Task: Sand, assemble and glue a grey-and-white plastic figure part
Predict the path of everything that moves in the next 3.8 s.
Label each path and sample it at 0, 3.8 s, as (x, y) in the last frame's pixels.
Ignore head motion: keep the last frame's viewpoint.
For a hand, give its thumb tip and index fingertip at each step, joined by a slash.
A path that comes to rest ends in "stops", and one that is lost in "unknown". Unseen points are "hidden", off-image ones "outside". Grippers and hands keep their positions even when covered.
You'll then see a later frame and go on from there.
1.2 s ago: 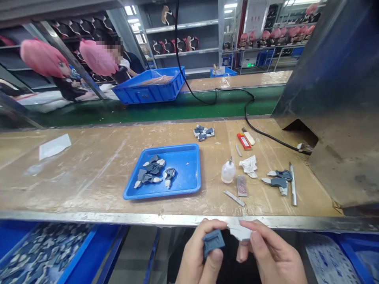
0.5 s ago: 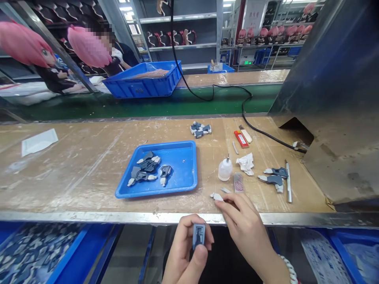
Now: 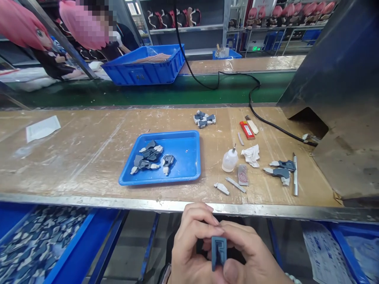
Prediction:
grey figure part with two white ends: (280, 173) (287, 177)
right hand: (225, 279)/(207, 256) (295, 172)/(276, 165)

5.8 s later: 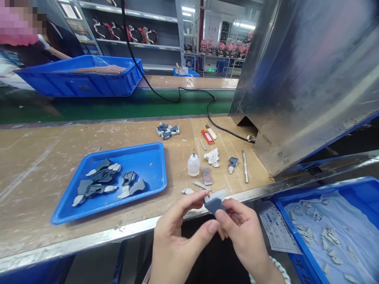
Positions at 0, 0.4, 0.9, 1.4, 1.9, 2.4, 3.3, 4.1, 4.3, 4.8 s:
grey figure part with two white ends: (214, 204) (190, 199) (176, 199) (173, 201) (172, 210) (176, 206) (176, 208) stops
grey sanding pad with red print: (207, 176) (207, 176) (206, 172) (208, 181) (185, 203) (187, 201) (183, 200) (183, 201) stops
left hand: (214, 218)/(206, 196) (193, 207)/(188, 191) (177, 209)/(174, 190) (176, 207)/(171, 191) (180, 216)/(175, 195) (179, 214)/(177, 197) (185, 221)/(177, 198) stops
right hand: (215, 210)/(211, 217) (194, 229)/(188, 211) (205, 174)/(208, 169) (210, 178)/(215, 177) (182, 207)/(180, 208) (185, 203)/(185, 200) (182, 210)/(184, 208) (178, 211)/(185, 208) (182, 210)/(186, 207) (178, 210)/(185, 208)

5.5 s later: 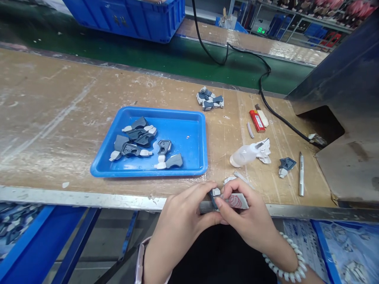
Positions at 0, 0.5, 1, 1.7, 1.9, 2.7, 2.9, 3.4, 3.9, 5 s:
grey sanding pad with red print: (235, 201) (239, 203) (230, 199) (227, 199) (226, 198) (227, 197) (229, 196) (229, 199) (228, 197) (231, 196)
left hand: (224, 216)/(219, 188) (225, 219)/(218, 188) (226, 218)/(217, 189) (230, 215)/(214, 188) (229, 213)/(215, 186) (223, 205)/(216, 186) (224, 206)/(215, 186) (223, 207)/(215, 186) (224, 206)/(216, 185) (225, 209)/(216, 186)
right hand: (219, 200)/(225, 203) (222, 201)/(232, 200) (214, 202)/(221, 193) (216, 202)/(224, 198) (216, 202)/(225, 192) (220, 201)/(227, 193) stops

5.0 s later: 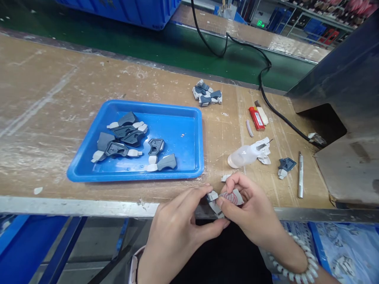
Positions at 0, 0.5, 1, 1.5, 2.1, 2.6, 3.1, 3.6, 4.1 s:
grey figure part with two white ends: (211, 198) (209, 199) (209, 202) (206, 206) (221, 277) (215, 268) (215, 223) (214, 212) (220, 200)
grey sanding pad with red print: (228, 202) (231, 209) (265, 240) (298, 235) (283, 218) (277, 218) (246, 233) (222, 204) (228, 197)
left hand: (222, 216)/(212, 191) (212, 214)/(211, 191) (221, 217)/(210, 191) (220, 216)/(208, 198) outside outside (237, 238)/(204, 236) (213, 219)/(217, 217) (210, 205)/(219, 203)
right hand: (216, 201)/(226, 196) (221, 211)/(233, 208) (249, 228)/(264, 235) (291, 225)/(293, 226) (280, 211)/(279, 209) (278, 233)/(272, 205) (251, 240)/(239, 230) (223, 208)/(213, 206) (233, 204)/(226, 199)

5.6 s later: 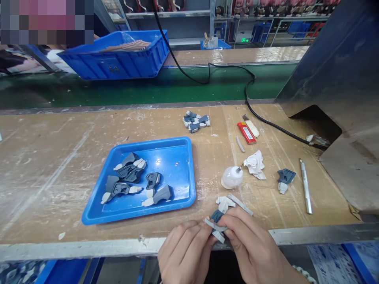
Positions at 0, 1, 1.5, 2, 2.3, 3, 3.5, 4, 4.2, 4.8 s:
grey sanding pad with red print: (216, 226) (220, 222) (215, 223) (216, 219) (221, 223) (220, 224) (216, 222) (233, 207) (218, 219) (226, 214)
left hand: (208, 231)/(214, 233) (208, 229)/(216, 228) (209, 228)/(215, 231) (211, 228)/(217, 230) (209, 228)/(216, 229) (210, 228)/(217, 229) (211, 227)/(217, 230) (212, 226)/(218, 226) stops
right hand: (230, 232)/(216, 231) (234, 227)/(222, 228) (233, 227)/(218, 228) (231, 224)/(219, 223) (235, 225)/(223, 229) (236, 229)/(223, 233) (232, 225)/(219, 225) (240, 217)/(234, 216) (231, 224)/(221, 223) (234, 220)/(226, 218)

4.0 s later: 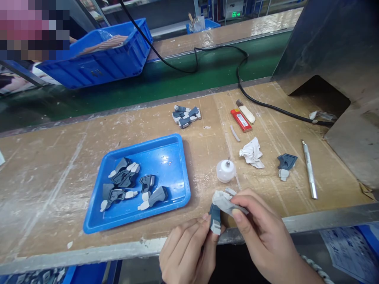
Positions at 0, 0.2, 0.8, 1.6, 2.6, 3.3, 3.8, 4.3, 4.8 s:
grey sanding pad with red print: (228, 204) (213, 217) (221, 211) (213, 222) (211, 222) (213, 225) (219, 215) (224, 213) (213, 227)
right hand: (236, 213)/(229, 213) (227, 221)/(216, 221) (230, 216)/(221, 216) (231, 222)/(216, 227) (230, 223)/(215, 223) (230, 223)/(215, 230) (229, 221)/(219, 220) (231, 217)/(224, 222) (229, 225)/(216, 232)

